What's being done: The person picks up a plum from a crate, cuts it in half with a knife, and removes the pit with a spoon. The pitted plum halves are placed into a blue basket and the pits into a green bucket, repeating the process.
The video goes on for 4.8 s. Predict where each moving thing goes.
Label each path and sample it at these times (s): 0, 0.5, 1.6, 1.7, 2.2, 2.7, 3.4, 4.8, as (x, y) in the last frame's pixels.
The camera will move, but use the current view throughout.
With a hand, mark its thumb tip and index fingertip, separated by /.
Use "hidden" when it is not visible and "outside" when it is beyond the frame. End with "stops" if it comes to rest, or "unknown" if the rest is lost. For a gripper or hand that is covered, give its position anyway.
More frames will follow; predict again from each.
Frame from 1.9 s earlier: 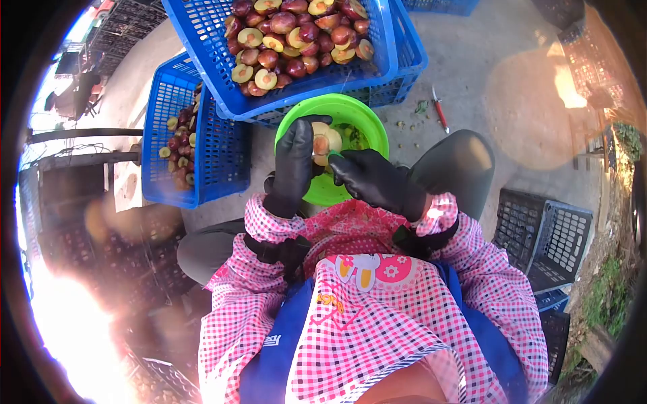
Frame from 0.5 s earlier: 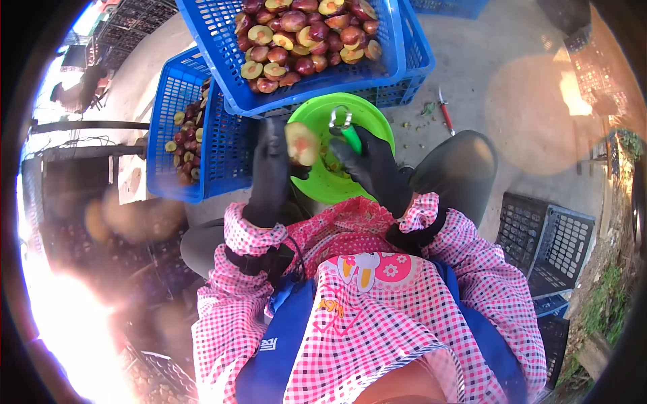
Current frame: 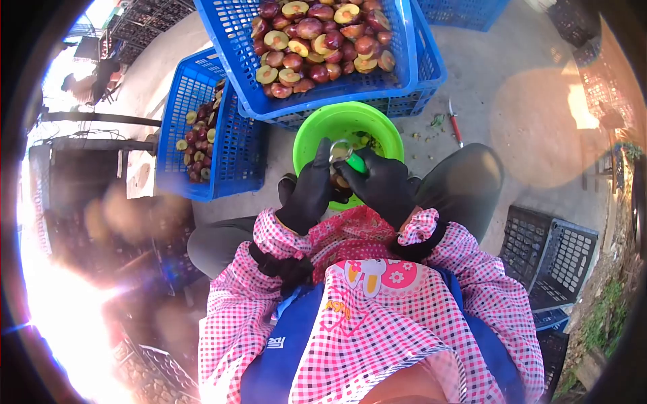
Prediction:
green-handled pitting spoon: (351, 159) (347, 156) (350, 142) (349, 144) (350, 154) (350, 155) (339, 170) (377, 126)
plum half: hidden hidden (311, 114) (330, 129) (335, 141) (339, 144) (285, 99) hidden
plum pit: hidden hidden hidden hidden (335, 145) (339, 145) (305, 167) hidden
left hand: (323, 141)/(350, 163) (316, 143)/(347, 164) (310, 110)/(312, 99) (322, 126)/(330, 115) (317, 126)/(341, 125) (313, 125)/(348, 130) (273, 75)/(292, 73) (345, 140)/(365, 148)
right hand: (341, 167)/(354, 161) (336, 174)/(345, 161) (347, 157)/(355, 145) (347, 159)/(356, 148) (346, 166)/(357, 163) (345, 165)/(348, 168) (343, 173)/(346, 196) (368, 141)/(374, 128)

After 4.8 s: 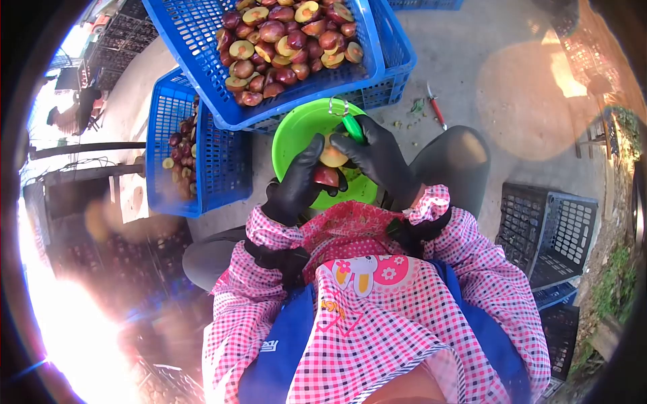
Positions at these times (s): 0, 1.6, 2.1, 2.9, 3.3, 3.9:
green-handled pitting spoon: (348, 120) (339, 155) (330, 144) (323, 155) (329, 168) (324, 162)
plum half: (334, 151) (324, 166) hidden hidden hidden hidden
plum half: hidden hidden hidden (309, 145) (316, 147) (160, 153)
left hand: (317, 139)/(340, 144) (309, 144)/(304, 144) (256, 91)/(240, 97) (287, 129)/(318, 129) (288, 130)/(328, 132) (217, 111)/(205, 109)
right hand: (339, 137)/(346, 122) (339, 150)/(335, 178) (334, 151)/(333, 174) (324, 167)/(331, 163) (330, 159)/(331, 191) (325, 168)/(332, 182)

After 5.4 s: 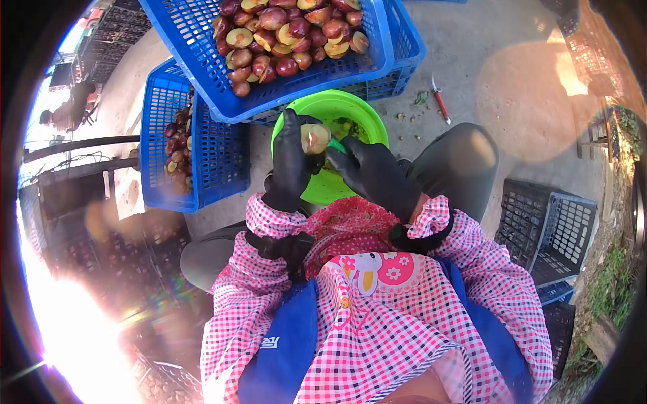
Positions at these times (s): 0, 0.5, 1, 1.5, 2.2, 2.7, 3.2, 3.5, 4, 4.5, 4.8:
green-handled pitting spoon: (333, 143) (331, 156) (335, 161) (351, 124) (336, 156) (341, 148) (338, 156) (340, 157) (342, 173) (332, 149) (346, 130)
plum half: (314, 138) (320, 145) (280, 112) hidden hidden hidden hidden hidden hidden hidden hidden
plum half: hidden hidden hidden (263, 78) (319, 149) (325, 155) (324, 146) (328, 146) (331, 143) (159, 128) hidden
plum half: hidden hidden hidden (260, 106) (314, 176) (317, 182) (320, 175) (323, 177) (324, 175) hidden hidden
left hand: (285, 116)/(323, 125) (289, 111)/(327, 129) (262, 83)/(279, 87) (264, 71)/(262, 74) (293, 130)/(329, 136) (308, 138)/(331, 138) (302, 130)/(330, 132) (305, 127)/(332, 134) (303, 126)/(336, 126) (201, 67)/(179, 64) (257, 37)/(239, 32)
right hand: (329, 158)/(343, 158) (328, 161)/(336, 174) (338, 152)/(335, 183) (344, 140)/(339, 159) (335, 171)/(345, 158) (340, 161)/(355, 157) (337, 168)/(355, 167) (336, 169)/(348, 174) (344, 162)/(348, 195) (331, 159)/(336, 169) (345, 143)/(343, 149)

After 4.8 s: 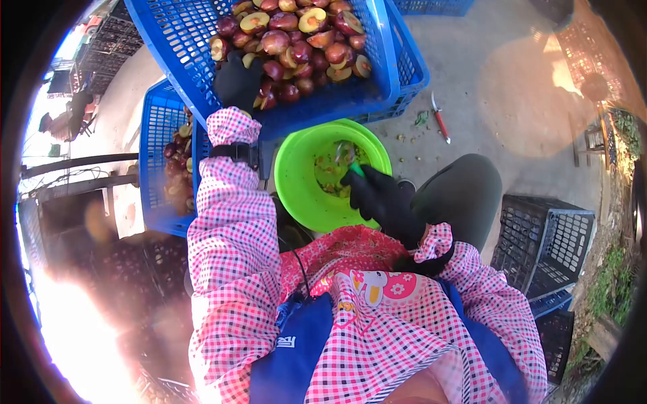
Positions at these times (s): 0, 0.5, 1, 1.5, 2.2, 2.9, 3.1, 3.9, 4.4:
green-handled pitting spoon: (353, 165) (342, 190) (344, 191) (350, 203) (342, 186) (347, 178) (349, 180) (348, 202) (350, 176)
plum pit: hidden hidden hidden hidden hidden (332, 167) (336, 171) (305, 186) hidden
left hand: (259, 60)/(240, 54) (318, 163)/(333, 157) (302, 160)/(333, 157) (305, 151)/(341, 150) (288, 78)/(275, 60) (312, 152)/(342, 151) (309, 150)/(342, 153) (311, 143)/(337, 150) (144, 152)/(127, 157)
right hand: (353, 178)/(349, 182) (339, 202)/(349, 195) (341, 202)/(346, 205) (356, 190)/(358, 228) (338, 198)/(343, 204) (345, 192)/(356, 185) (345, 194)/(353, 188) (354, 192)/(353, 227) (352, 181)/(350, 206)

